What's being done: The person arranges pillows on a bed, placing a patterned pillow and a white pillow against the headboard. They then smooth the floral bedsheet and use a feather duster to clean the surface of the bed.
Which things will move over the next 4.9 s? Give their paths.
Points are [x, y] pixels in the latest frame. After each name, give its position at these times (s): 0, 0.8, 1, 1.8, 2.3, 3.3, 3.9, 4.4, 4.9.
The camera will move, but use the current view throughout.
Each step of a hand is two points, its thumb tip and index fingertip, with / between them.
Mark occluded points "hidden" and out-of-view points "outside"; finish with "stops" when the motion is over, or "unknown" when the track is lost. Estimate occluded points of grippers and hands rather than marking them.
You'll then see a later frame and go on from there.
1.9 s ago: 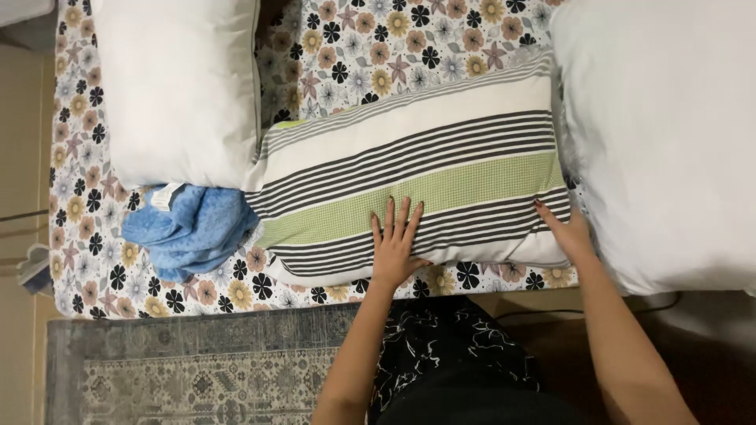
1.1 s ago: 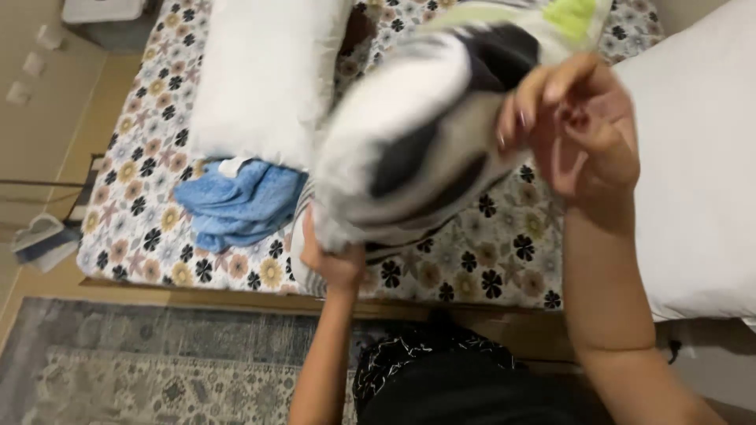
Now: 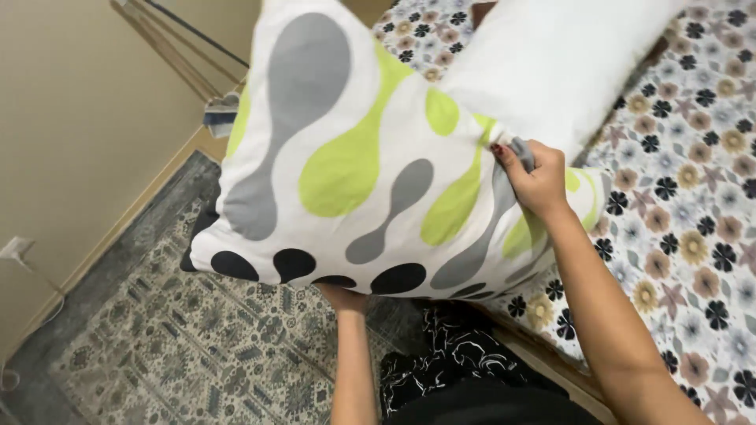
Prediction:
green, gray and black patterned pillow with striped back: [384, 177] [361, 137] [369, 149] [253, 32] outside outside outside outside outside
left hand: [309, 271]/[327, 245] [276, 207]/[300, 199] [279, 205]/[304, 210] [185, 62]/[210, 81] [233, 15]/[250, 34] outside outside outside outside
right hand: [501, 147]/[515, 163] [363, 74]/[378, 86] [365, 89]/[375, 98] outside/[321, 12] outside outside outside outside outside

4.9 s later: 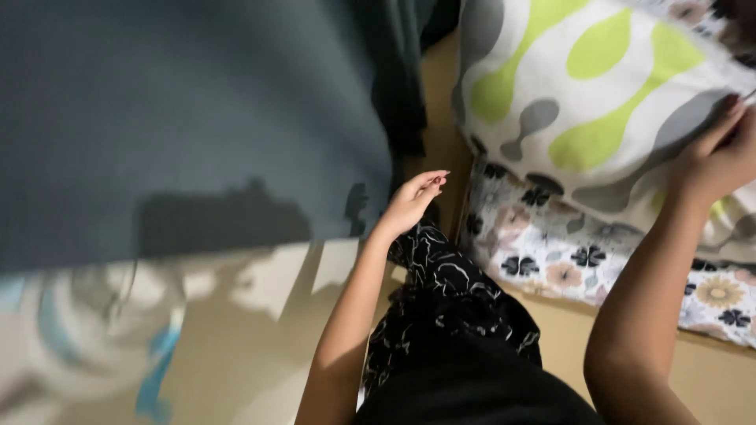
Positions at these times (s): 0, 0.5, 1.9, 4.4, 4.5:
green, gray and black patterned pillow with striped back: [626, 118] [588, 101] outside outside outside
left hand: [439, 187]/[447, 175] [461, 33]/[452, 17] [455, 18]/[460, 20] outside outside
right hand: [742, 110]/[729, 101] [640, 70]/[632, 90] outside unknown

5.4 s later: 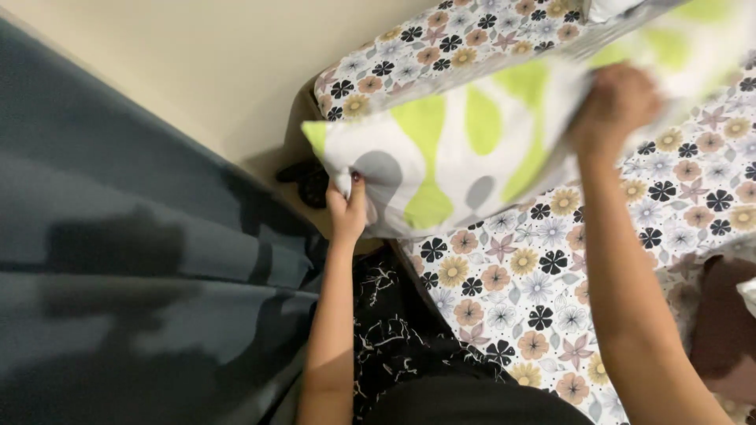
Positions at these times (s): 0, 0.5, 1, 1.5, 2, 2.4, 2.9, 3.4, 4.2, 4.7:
green, gray and black patterned pillow with striped back: [520, 130] [500, 145] [496, 141] [468, 134] [484, 110] [470, 105] [480, 119] [476, 111] [453, 103] [457, 107]
left hand: [359, 176]/[355, 166] [346, 186]/[347, 181] [340, 158]/[341, 155] [297, 95]/[307, 117] [332, 123]/[336, 139] [318, 67]/[312, 59] [335, 57]/[328, 44] [336, 90]/[339, 93] [289, 57]/[293, 50] [312, 41]/[307, 34]
right hand: [601, 82]/[593, 83] [596, 110]/[610, 94] [588, 120]/[578, 134] [582, 38]/[567, 61] [579, 16]/[582, 23] [544, 9]/[550, 14] outside outside outside outside

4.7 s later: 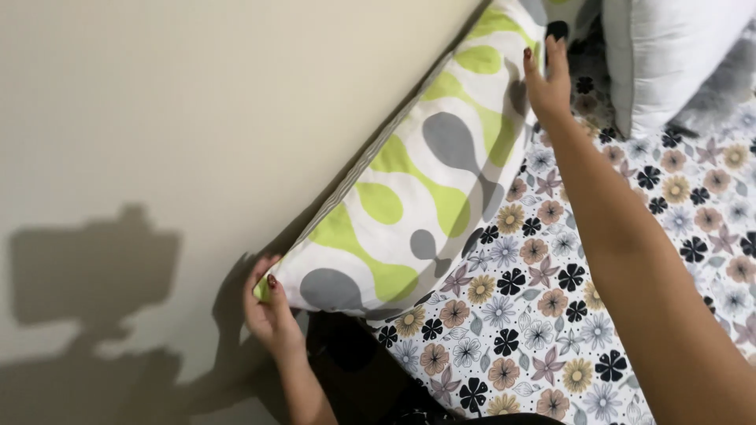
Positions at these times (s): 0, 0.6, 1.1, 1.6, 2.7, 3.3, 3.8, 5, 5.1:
green, gray and black patterned pillow with striped back: [425, 183] [401, 158] stops
white pillow: [673, 53] [673, 53] [673, 53] outside outside [598, 75] stops
left hand: [276, 282]/[262, 264] [580, 56]/[577, 34] outside outside outside [604, 144]/[593, 113] [724, 280]/[726, 258] outside outside
right hand: [526, 57]/[550, 36] [625, 144]/[648, 134] [632, 132]/[651, 122] [595, 132]/[641, 124] [570, 166]/[594, 149] [579, 312]/[611, 294] [676, 396]/[714, 390] outside outside

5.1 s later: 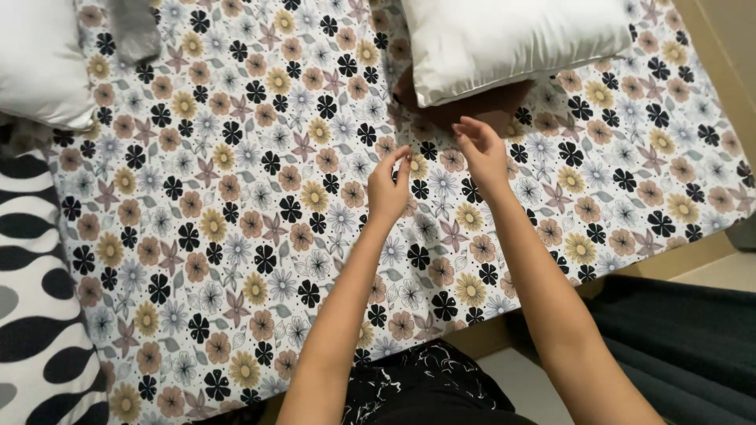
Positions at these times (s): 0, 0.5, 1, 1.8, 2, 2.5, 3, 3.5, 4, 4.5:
white pillow: [514, 35] [497, 18] outside [362, 144] [363, 144] [342, 168] [193, 224] [102, 255] [119, 250] [153, 235]
left hand: [407, 160]/[407, 149] [420, 90]/[393, 94] [415, 70]/[413, 85] [302, 305]/[303, 305] [285, 263]/[289, 261] [221, 252]/[233, 266] outside outside outside outside
right hand: [461, 135]/[462, 120] [475, 94]/[480, 92] [523, 115]/[498, 122] [437, 197]/[448, 195] [442, 202]/[443, 199] [430, 218]/[435, 200] [260, 289]/[264, 276] [192, 321]/[201, 321] [202, 294]/[198, 293] [219, 306]/[222, 301]

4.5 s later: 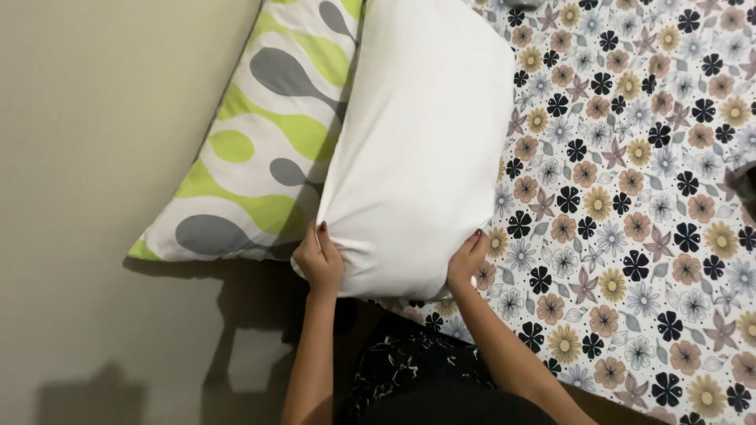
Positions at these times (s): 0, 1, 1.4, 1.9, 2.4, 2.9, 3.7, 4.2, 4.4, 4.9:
white pillow: [413, 148] [402, 164] [414, 160] stops
left hand: [321, 225]/[325, 219] [299, 201]/[293, 191] outside outside outside outside outside outside [376, 23]/[357, 1] [336, 116]/[333, 133]
right hand: [473, 238]/[469, 236] [483, 251]/[477, 246] [547, 137]/[538, 136] [469, 17]/[473, 13] outside/[471, 8] [501, 15]/[504, 16] [469, 22]/[470, 24] [500, 40]/[503, 42] [515, 88]/[523, 87] [452, 214]/[447, 215]

